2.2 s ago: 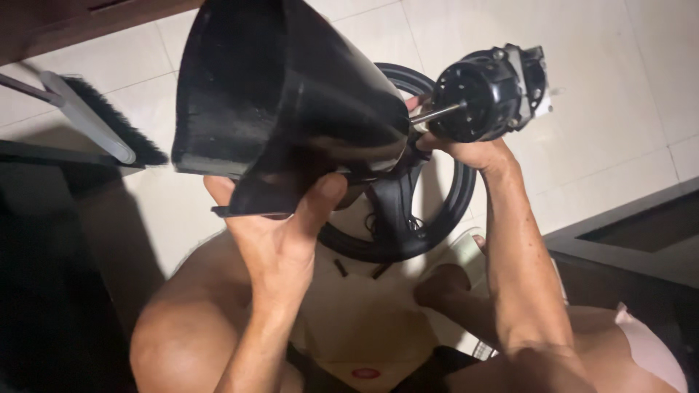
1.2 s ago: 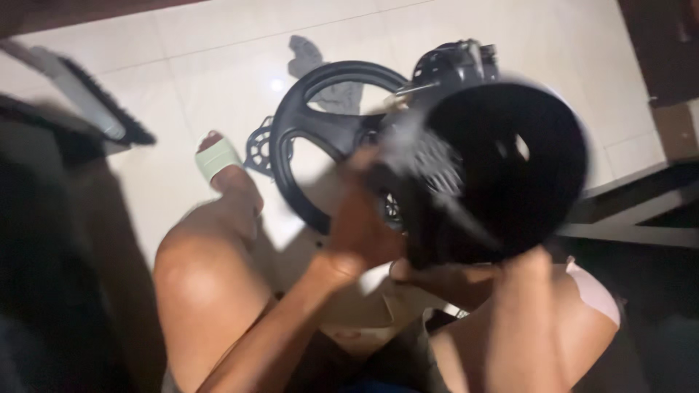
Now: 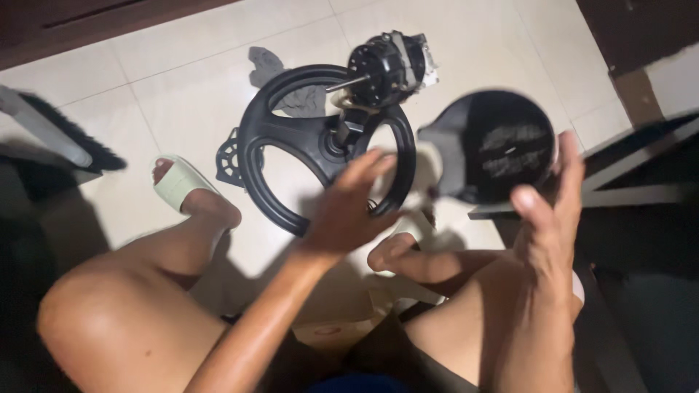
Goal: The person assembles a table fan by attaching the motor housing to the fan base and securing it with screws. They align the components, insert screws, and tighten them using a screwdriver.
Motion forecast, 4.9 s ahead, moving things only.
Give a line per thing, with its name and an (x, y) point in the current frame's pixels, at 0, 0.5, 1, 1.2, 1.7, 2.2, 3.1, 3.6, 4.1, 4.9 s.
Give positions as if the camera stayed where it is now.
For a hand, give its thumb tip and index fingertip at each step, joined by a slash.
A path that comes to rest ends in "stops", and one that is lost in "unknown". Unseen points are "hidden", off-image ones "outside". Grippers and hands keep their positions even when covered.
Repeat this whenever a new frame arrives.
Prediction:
black cup-shaped motor housing with label: (494, 147) (470, 77) (419, 67) (404, 63) (399, 64) (398, 76) (417, 106) (422, 97) (372, 86) (418, 74)
round black front motor cover with handle: (230, 159) (230, 159) (230, 159) (230, 159) (230, 159) (230, 159) (209, 152) (201, 159) (189, 128) (345, 126)
left hand: (398, 212)/(385, 154) (328, 167)/(312, 144) (305, 171)/(296, 155) (309, 171)/(299, 156) (297, 168)/(289, 158) (233, 186)/(228, 186) (225, 172)/(207, 168) (221, 176)/(198, 166) (202, 152)/(176, 125) (307, 120)/(280, 86)
right hand: (513, 190)/(560, 135) (448, 103)/(520, 68) (403, 115)/(465, 48) (389, 121)/(453, 44) (380, 124)/(444, 47) (379, 130)/(446, 64) (422, 141)/(446, 124) (432, 132)/(452, 119) (361, 139)/(418, 66) (385, 119)/(461, 52)

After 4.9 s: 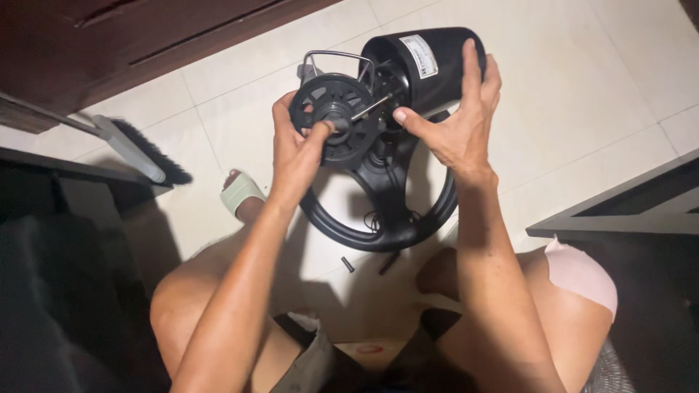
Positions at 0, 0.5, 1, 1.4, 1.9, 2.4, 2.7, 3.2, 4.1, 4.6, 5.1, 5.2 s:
black cup-shaped motor housing with label: (428, 68) (417, 63) (415, 63) (416, 63) (417, 62) (417, 61) (416, 60) (417, 62) (422, 58) (423, 59) (434, 61) (438, 62)
round black front motor cover with handle: (335, 118) (306, 98) (334, 104) (346, 95) (341, 96) (344, 101) (344, 102) (324, 97) (330, 92) (325, 92) (330, 91) (334, 90)
left hand: (322, 120)/(300, 91) (294, 117)/(273, 72) (329, 119)/(322, 64) (330, 101)/(331, 56) (326, 104)/(333, 61) (390, 145)/(369, 101) (397, 149)/(368, 96) (376, 137)/(314, 78) (380, 144)/(321, 62) (379, 142)/(318, 63) (380, 145)/(332, 60) (378, 147)/(335, 57)
right hand: (398, 115)/(473, 41) (397, 115)/(462, 38) (396, 123)/(455, 41) (386, 130)/(446, 45) (402, 108)/(449, 44) (400, 108)/(448, 46) (401, 107)/(448, 44) (414, 102)/(452, 44) (411, 100)/(449, 43) (408, 102)/(452, 47) (423, 84)/(473, 41) (424, 82)/(478, 42)

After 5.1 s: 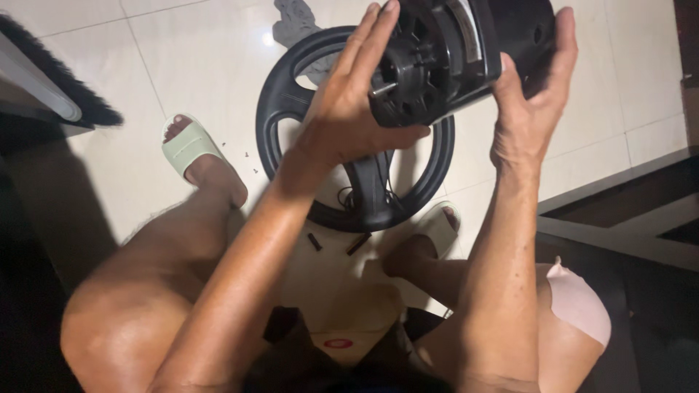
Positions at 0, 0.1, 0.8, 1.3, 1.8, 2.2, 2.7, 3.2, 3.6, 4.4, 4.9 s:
black cup-shaped motor housing with label: (507, 38) (507, 40) (507, 39) (499, 38) (499, 41) (501, 36) (507, 37) (524, 32) (522, 27) (508, 30) (500, 36)
round black front motor cover with handle: (411, 68) (412, 68) (410, 69) (405, 65) (409, 62) (409, 58) (416, 55) (425, 53) (424, 52) stops
left hand: (419, 135)/(389, 10) (416, 137)/(391, 6) (418, 145)/(382, 2) (418, 137)/(377, 3) (416, 141)/(377, 2) (412, 141)/(370, 19) (407, 134)/(375, 26) (394, 87)/(383, 19) (390, 85)/(381, 17) (439, 118)/(372, 20) (431, 107)/(379, 12)
right hand: (491, 68)/(557, 22) (490, 65)/(560, 23) (496, 65)/(556, 35) (480, 72)/(550, 37) (480, 81)/(550, 36) (477, 78)/(551, 46) (480, 82)/(553, 59) (532, 72)/(534, 56) (533, 65)/(533, 44) (516, 61)/(546, 41) (509, 73)/(543, 66)

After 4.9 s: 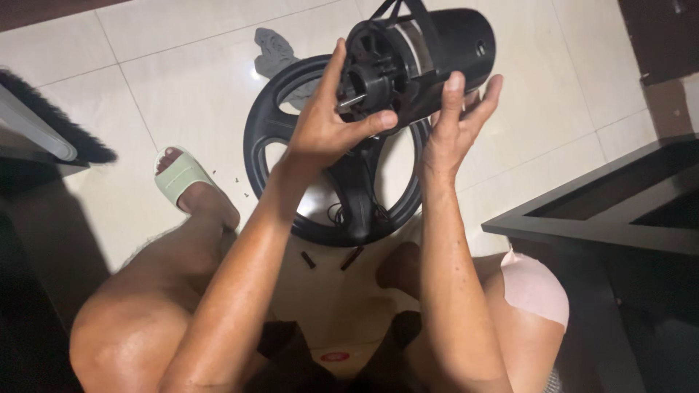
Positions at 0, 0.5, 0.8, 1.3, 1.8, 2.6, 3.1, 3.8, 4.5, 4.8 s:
black cup-shaped motor housing with label: (459, 51) (464, 57) (458, 48) (454, 16) (414, 22) (424, 18) (401, 74) stops
round black front motor cover with handle: (378, 74) (376, 77) (365, 73) (355, 70) (387, 113) (409, 99) (393, 131) stops
black fan base with stand and motor: (342, 153) (341, 151) (337, 146) (338, 157) (357, 152) (346, 144) stops
left hand: (392, 121)/(340, 39) (392, 125)/(341, 47) (396, 127)/(336, 50) (404, 124)/(323, 53) (392, 151)/(318, 108) (384, 147)/(340, 96) (352, 163)/(332, 112) (285, 226)/(284, 223) (237, 211)/(230, 189) (238, 211)/(234, 187)
right hand: (464, 85)/(497, 76) (363, 123)/(364, 111) (355, 112)/(365, 95) (367, 116)/(378, 92) (376, 130)/(381, 116) (378, 148)/(390, 127) (384, 211)/(394, 182) (322, 259)/(318, 248) (255, 217)/(248, 207) (253, 220)/(248, 212)

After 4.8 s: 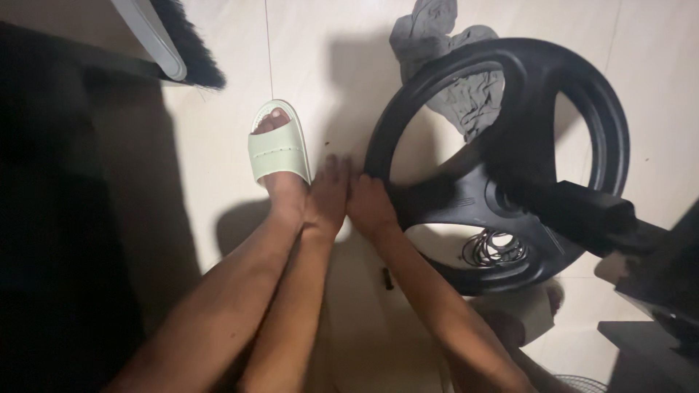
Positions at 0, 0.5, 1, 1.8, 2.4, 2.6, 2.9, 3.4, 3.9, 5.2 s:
black cup-shaped motor housing with label: (672, 278) (672, 278) (672, 278) (672, 278) (672, 278) (672, 278) (672, 278) (672, 278) outside outside
left hand: (338, 185)/(343, 156) (339, 185)/(343, 170) (366, 173)/(356, 171) (471, 261)/(478, 277) (484, 288)/(490, 294) (488, 287)/(501, 292) (500, 278)/(511, 278) (555, 233)/(546, 226) (626, 201)/(581, 145) (641, 180)/(620, 145)
right hand: (351, 201)/(348, 190) (354, 210)/(359, 206) (472, 240)/(469, 242) (509, 350)/(515, 337) (497, 334)/(508, 325) (506, 338)/(517, 330) (589, 369)/(584, 350) outside outside outside

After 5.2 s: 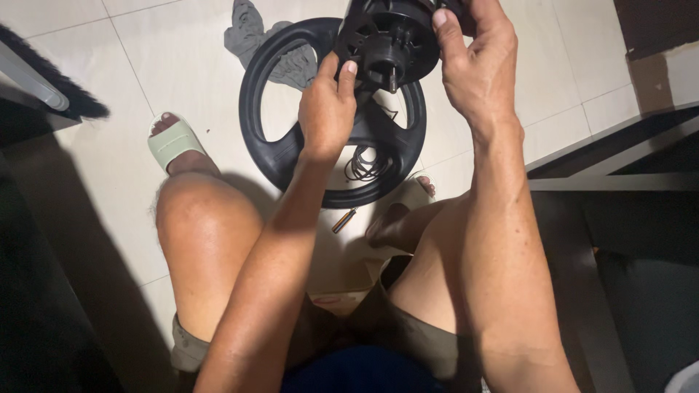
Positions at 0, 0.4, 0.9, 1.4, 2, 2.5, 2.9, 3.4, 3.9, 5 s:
black cup-shaped motor housing with label: (393, 9) (399, 9) (398, 2) outside outside outside outside outside outside outside
round black front motor cover with handle: (388, 49) (400, 46) (404, 48) (420, 52) (423, 56) (420, 56) (427, 62) (431, 61) (408, 61) (412, 46)
left hand: (350, 65)/(343, 53) (355, 68)/(342, 49) (358, 71)/(341, 66) (363, 75)/(344, 65) (367, 81)/(350, 79) (364, 81)/(344, 36) (355, 58)/(332, 20) outside/(335, 30) outside outside/(366, 9)
right hand: (441, 18)/outside (453, 15)/outside (444, 12)/outside (450, 18)/(451, 17) (455, 26)/(452, 9) (450, 33)/(447, 21) (450, 35)/(443, 27) (452, 50)/(445, 35) (432, 51)/(431, 29) (461, 48)/(461, 34)

